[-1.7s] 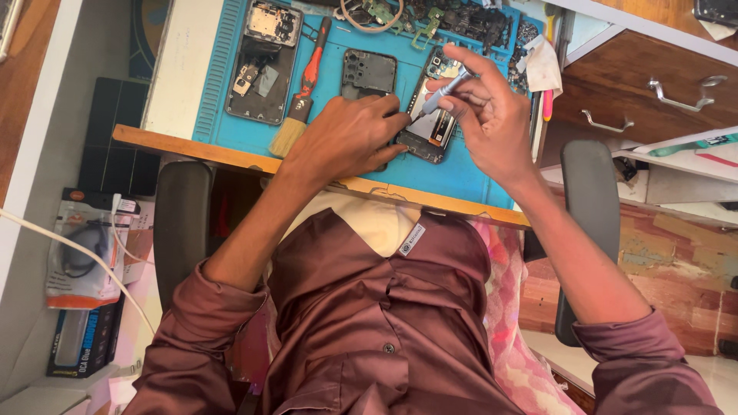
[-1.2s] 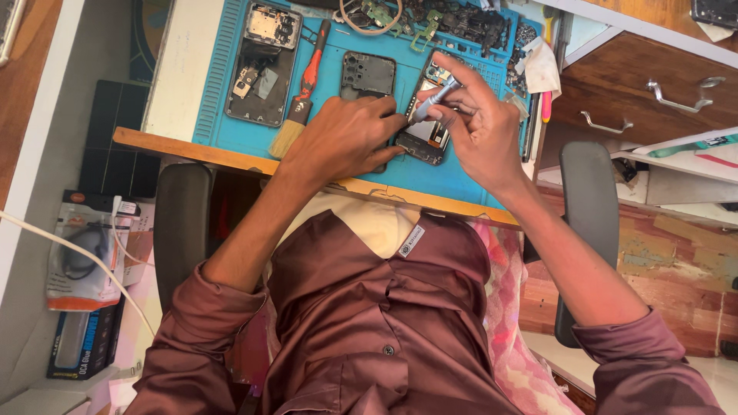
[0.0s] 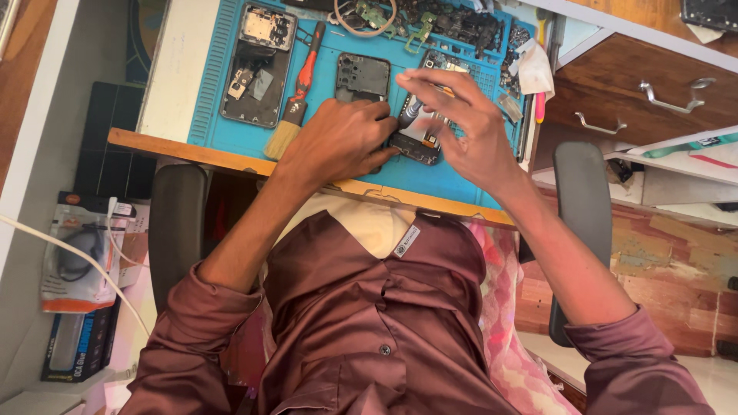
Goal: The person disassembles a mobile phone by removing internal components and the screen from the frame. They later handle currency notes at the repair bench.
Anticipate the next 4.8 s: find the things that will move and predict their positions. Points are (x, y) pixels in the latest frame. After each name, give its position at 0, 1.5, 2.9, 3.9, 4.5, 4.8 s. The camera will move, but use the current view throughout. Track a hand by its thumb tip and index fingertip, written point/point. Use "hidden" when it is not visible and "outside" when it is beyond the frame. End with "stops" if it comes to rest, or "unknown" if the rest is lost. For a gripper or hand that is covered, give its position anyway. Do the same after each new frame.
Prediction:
small silver-blue screwdriver: (411, 108) (412, 109) (418, 110) (415, 113) (431, 108) (425, 109)
left hand: (394, 156)/(383, 132) (395, 156)/(381, 130) (395, 155)/(387, 130) (398, 148)/(386, 131) (381, 124)/(362, 116) (375, 127)/(358, 118)
right hand: (413, 121)/(401, 79) (405, 129)/(411, 79) (433, 120)/(421, 68) (440, 122)/(421, 70) (429, 116)/(442, 58) (423, 122)/(428, 65)

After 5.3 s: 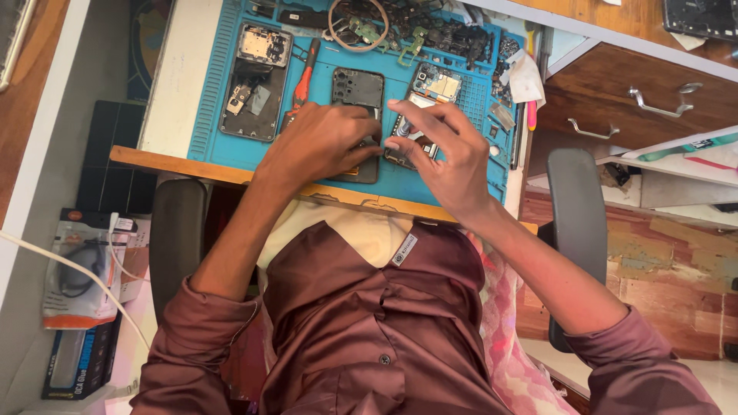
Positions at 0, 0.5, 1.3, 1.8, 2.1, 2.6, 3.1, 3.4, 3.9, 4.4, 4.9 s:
small silver-blue screwdriver: (402, 127) (415, 116) (398, 129) (393, 140) (394, 140) (400, 137) (396, 135) (409, 127) (411, 125) (421, 130) (478, 113)
left hand: (377, 155)/(368, 136) (379, 161)/(381, 146) (379, 157)/(378, 151) (380, 160)/(371, 145) (378, 163)/(371, 149) (384, 163)/(382, 146) (384, 162)/(381, 144) (387, 164)/(383, 146) (388, 167)/(385, 146) (374, 144)/(353, 135) (393, 158)/(377, 146)
right hand: (389, 143)/(396, 99) (399, 128)/(408, 84) (422, 138)/(387, 101) (407, 143)/(377, 118) (401, 142)/(385, 110) (437, 137)/(397, 111) (418, 148)/(395, 111) (424, 136)/(409, 97) (407, 143)/(411, 88) (427, 139)/(423, 81) (476, 111)/(473, 79)

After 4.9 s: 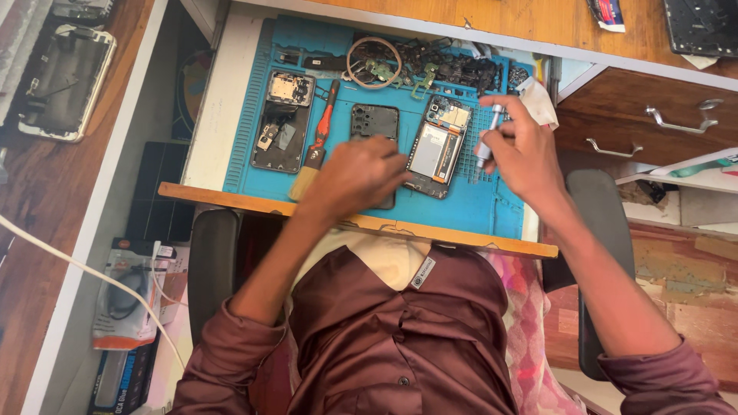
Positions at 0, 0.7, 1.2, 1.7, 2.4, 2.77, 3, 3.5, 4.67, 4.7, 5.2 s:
opened smartphone with battery and black screen: (437, 146) (442, 144) (455, 143) (465, 136) (462, 137) (471, 129) (468, 127) (446, 142) (419, 164) (420, 164) (414, 174)
small silver-blue screwdriver: (489, 135) hidden hidden hidden hidden (489, 175) (489, 175) hidden hidden hidden hidden
black phone speaker cover: (426, 187) (428, 188) (430, 189) (425, 184) (426, 188) (386, 171) (362, 161) stops
left hand: (408, 181)/(393, 170) (450, 195)/(433, 172) (443, 198)/(441, 170) (431, 199)/(437, 123) (418, 193)/(440, 123) (385, 162)/(412, 123) (342, 133)/(370, 107) (361, 146)/(392, 129) (405, 152)/(409, 134) (409, 151)/(409, 133) (415, 162)/(418, 143)
right hand: (486, 134)/(481, 104) (464, 136)/(481, 108) (471, 134)/(489, 107) (478, 132)/(516, 96) (471, 133)/(506, 92) (489, 119)/(517, 80) (494, 110)/(509, 76) (473, 125)/(479, 78) (441, 154)/(453, 94) (441, 154)/(453, 95) (435, 164)/(446, 102)

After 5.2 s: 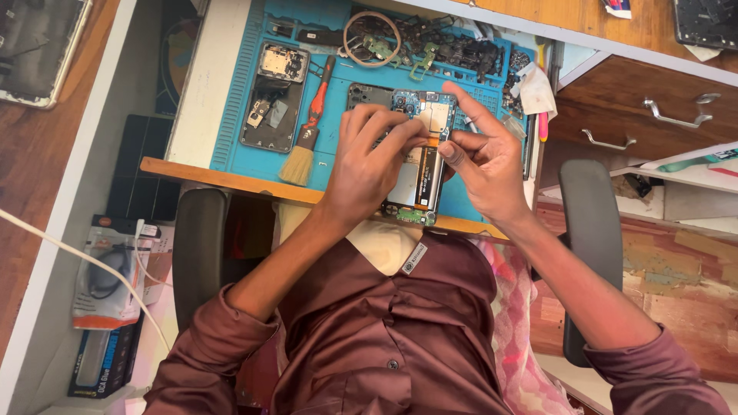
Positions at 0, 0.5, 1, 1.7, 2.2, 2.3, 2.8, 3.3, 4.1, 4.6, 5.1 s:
opened smartphone with battery and black screen: (417, 157) (425, 149) (455, 129) (455, 128) (454, 130) (453, 130) (461, 122) (415, 126) (403, 164) (410, 154) (402, 147)
small thin metal pry blade: hidden hidden hidden hidden hidden hidden hidden (516, 125) (506, 126) (490, 98) (447, 122)
left hand: (417, 145)/(421, 125) (410, 122)/(407, 106) (428, 184)/(428, 170) (410, 188)/(427, 166) (411, 189)/(426, 169) (409, 190)/(426, 169) (431, 152)/(430, 109) (432, 157)/(411, 75) (420, 148)/(426, 131) (421, 139)/(418, 104) (411, 130)/(400, 94)
right hand: (438, 148)/(452, 84) (454, 133)/(460, 79) (483, 104)/(490, 67) (481, 105)/(493, 69) (478, 108)/(489, 71) (477, 109)/(489, 72) (483, 104)/(512, 60) (458, 132)/(459, 122) (511, 137)/(521, 125) (494, 106)/(498, 89) (455, 130)/(454, 122)

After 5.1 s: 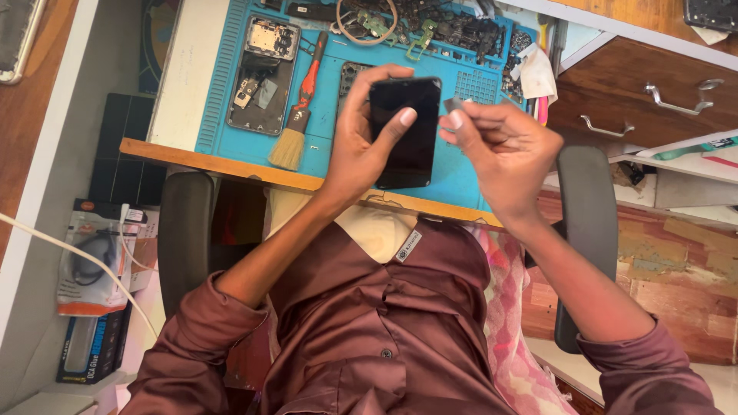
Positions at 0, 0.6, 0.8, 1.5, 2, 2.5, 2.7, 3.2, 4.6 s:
opened smartphone with battery and black screen: (404, 131) (400, 129) (401, 130) (404, 132) (401, 134) (397, 139) (398, 141) (402, 144) (413, 145)
small thin metal pry blade: (453, 106) (441, 116) (442, 114) (444, 118) (444, 116) (435, 124) (431, 131) (433, 132) (446, 132)
left hand: (414, 113)/(403, 75) (409, 110)/(398, 74) (410, 114)/(398, 75) (415, 120)/(408, 80) (415, 118)/(401, 83) (439, 149)/(385, 90) (435, 153)/(385, 94) (436, 159)/(387, 103) (439, 164)/(404, 116)
right hand: (460, 115)/(459, 106) (439, 126)/(447, 127) (439, 124)/(449, 127) (438, 127)/(447, 128) (450, 125)/(450, 116) (438, 131)/(442, 115) (437, 137)/(439, 121) (436, 142)/(442, 125) (449, 140)/(459, 127)

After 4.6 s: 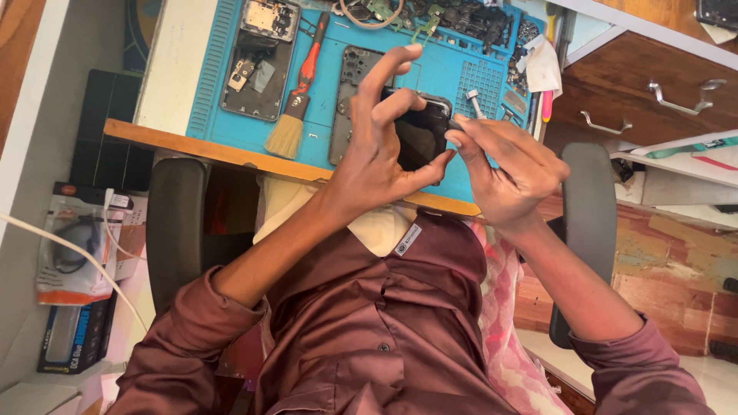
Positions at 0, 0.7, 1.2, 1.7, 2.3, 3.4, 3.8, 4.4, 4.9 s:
opened smartphone with battery and black screen: (419, 136) (409, 134) (420, 144) (415, 149) (421, 152) (418, 135) (419, 137) (420, 141) (420, 144)
small thin metal pry blade: (454, 124) (454, 125) (449, 135) (442, 139) (450, 141) (449, 125) (448, 128) (445, 131) (448, 136)
left hand: (443, 157)/(412, 105) (441, 142)/(406, 76) (444, 151)/(418, 99) (440, 145)/(413, 104) (446, 158)/(419, 121) (445, 139)/(409, 93) (444, 139)/(413, 95) (442, 136)/(411, 110) (443, 138)/(415, 115)
right hand: (455, 132)/(467, 119) (460, 129)/(470, 117) (451, 140)/(464, 137) (442, 146)/(452, 151) (460, 143)/(462, 132) (453, 133)/(464, 124) (449, 137)/(461, 133) (447, 140)/(459, 135) (449, 141)/(462, 140)

